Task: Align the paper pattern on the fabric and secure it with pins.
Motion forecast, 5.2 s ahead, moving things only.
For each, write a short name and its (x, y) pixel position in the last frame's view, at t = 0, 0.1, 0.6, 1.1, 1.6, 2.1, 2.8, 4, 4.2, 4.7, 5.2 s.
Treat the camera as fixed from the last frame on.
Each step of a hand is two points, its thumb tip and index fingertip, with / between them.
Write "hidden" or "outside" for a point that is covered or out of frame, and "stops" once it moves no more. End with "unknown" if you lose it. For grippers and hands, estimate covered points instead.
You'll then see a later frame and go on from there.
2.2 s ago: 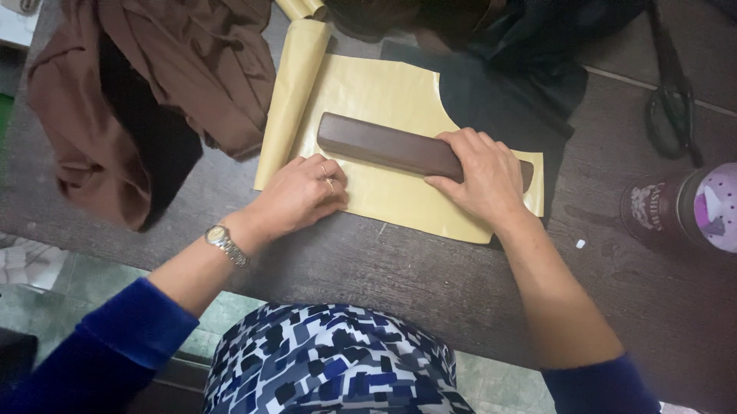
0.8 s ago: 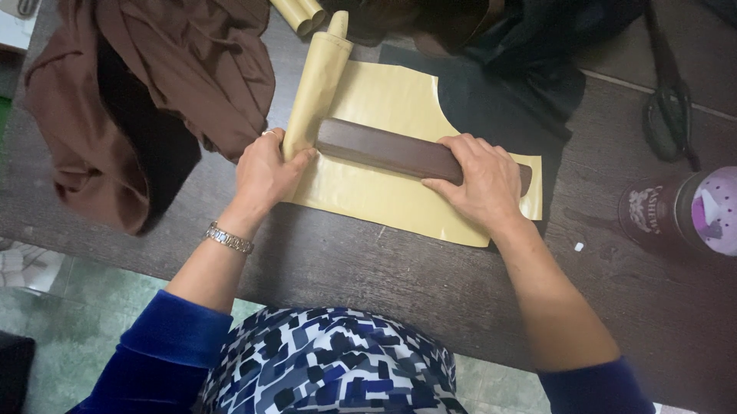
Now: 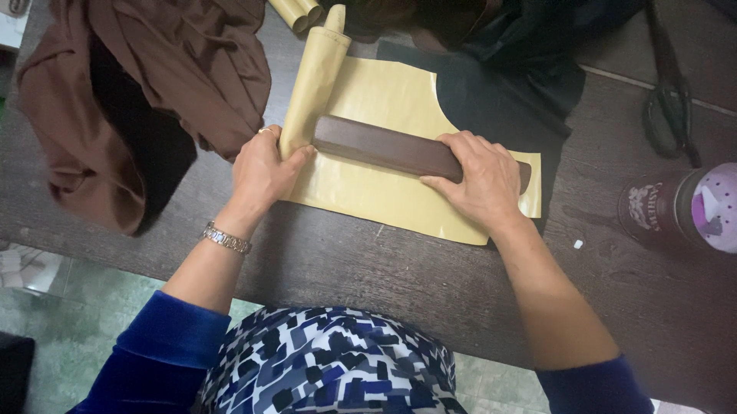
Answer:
left hand: (306, 153)/(289, 152) (307, 153)/(288, 149) (325, 226)/(339, 215) (325, 222)/(339, 217) (291, 170)/(266, 149) (290, 168)/(262, 140) (287, 170)/(256, 134) (344, 213)/(342, 213) (391, 216)/(394, 217) (469, 237)/(465, 238) (479, 248)/(471, 243)
right hand: (425, 179)/(437, 144) (424, 179)/(437, 142) (426, 181)/(438, 142) (425, 181)/(438, 144) (421, 181)/(437, 143) (424, 179)/(438, 142) (424, 180)/(438, 143) (421, 182)/(437, 143) (425, 183)/(438, 143) (532, 210)/(531, 206) (497, 266)/(493, 257)

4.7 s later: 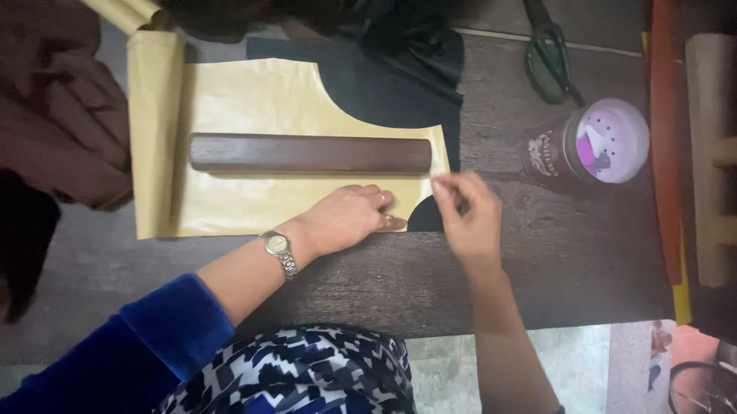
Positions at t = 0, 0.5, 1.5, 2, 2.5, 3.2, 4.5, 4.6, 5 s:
small white tailor's chalk: (492, 203) (492, 203) (495, 201) (486, 208) (428, 227) (414, 219) (413, 217) (413, 217) (410, 223)
left hand: (388, 223)/(386, 225) (401, 230)/(394, 228) (399, 228)/(396, 219) (401, 228)/(400, 219) (400, 229)/(399, 216) stops
right hand: (435, 184)/(434, 180) (420, 245)/(414, 237) (496, 206)/(504, 203) (487, 208)/(491, 198) (427, 228)/(427, 226) (418, 223)/(414, 225) (417, 221)/(413, 222) (417, 222)/(414, 221) (415, 230)/(410, 229)

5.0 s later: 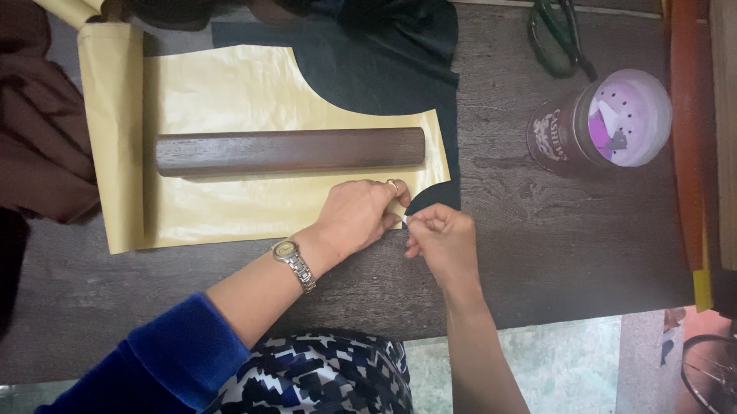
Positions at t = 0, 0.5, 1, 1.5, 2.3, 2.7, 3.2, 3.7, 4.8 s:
small white tailor's chalk: (405, 219) (406, 214) (406, 218) (403, 225) (407, 221) (411, 209) (409, 211) (419, 200) (420, 197)
left hand: (393, 220)/(396, 206) (393, 220)/(396, 206) (394, 221)/(399, 196) (394, 223)/(397, 199) (394, 217)/(399, 203) (397, 217)/(399, 198) (396, 212)/(403, 194) (403, 202)/(409, 193) (400, 204)/(412, 189)
right hand: (411, 226)/(405, 225) (415, 223)/(408, 219) (413, 225)/(406, 222) (410, 234)/(407, 233) (415, 226)/(409, 226) (418, 214)/(412, 215) (415, 215)/(410, 216) (426, 205)/(419, 206) (425, 200)/(420, 204)

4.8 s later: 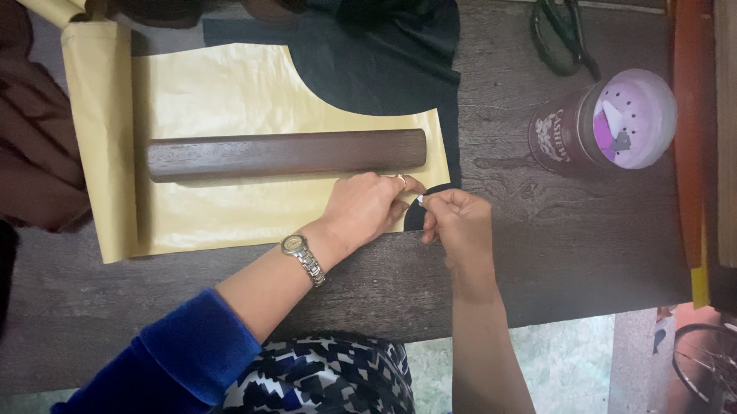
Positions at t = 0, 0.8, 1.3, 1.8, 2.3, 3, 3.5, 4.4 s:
small white tailor's chalk: (420, 199) (428, 196) (423, 197) (451, 191) (441, 192) stops
left hand: (401, 206)/(412, 190) (401, 204)/(418, 187) (402, 204)/(416, 189) (424, 200)/(436, 201) (431, 180)/(433, 183) (427, 183)/(439, 184) stops
right hand: (426, 202)/(421, 206) (434, 204)/(427, 204) (427, 201)/(422, 205) (458, 196)/(451, 198) (444, 196)/(440, 197) stops

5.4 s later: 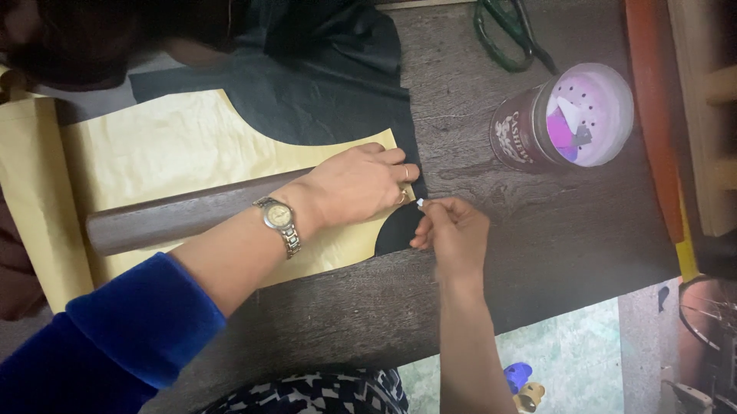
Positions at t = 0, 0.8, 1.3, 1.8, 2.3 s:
small white tailor's chalk: (420, 202) (430, 188) (408, 161) (411, 165) (415, 176)
left hand: (396, 201)/(395, 199) (392, 199)/(395, 196) (388, 203)/(391, 196) (382, 199)/(385, 197) (381, 197)/(387, 194)
right hand: (426, 207)/(419, 209) (438, 196)/(433, 193) (416, 167)/(417, 164) (415, 168)/(421, 167) (419, 183)/(424, 183)

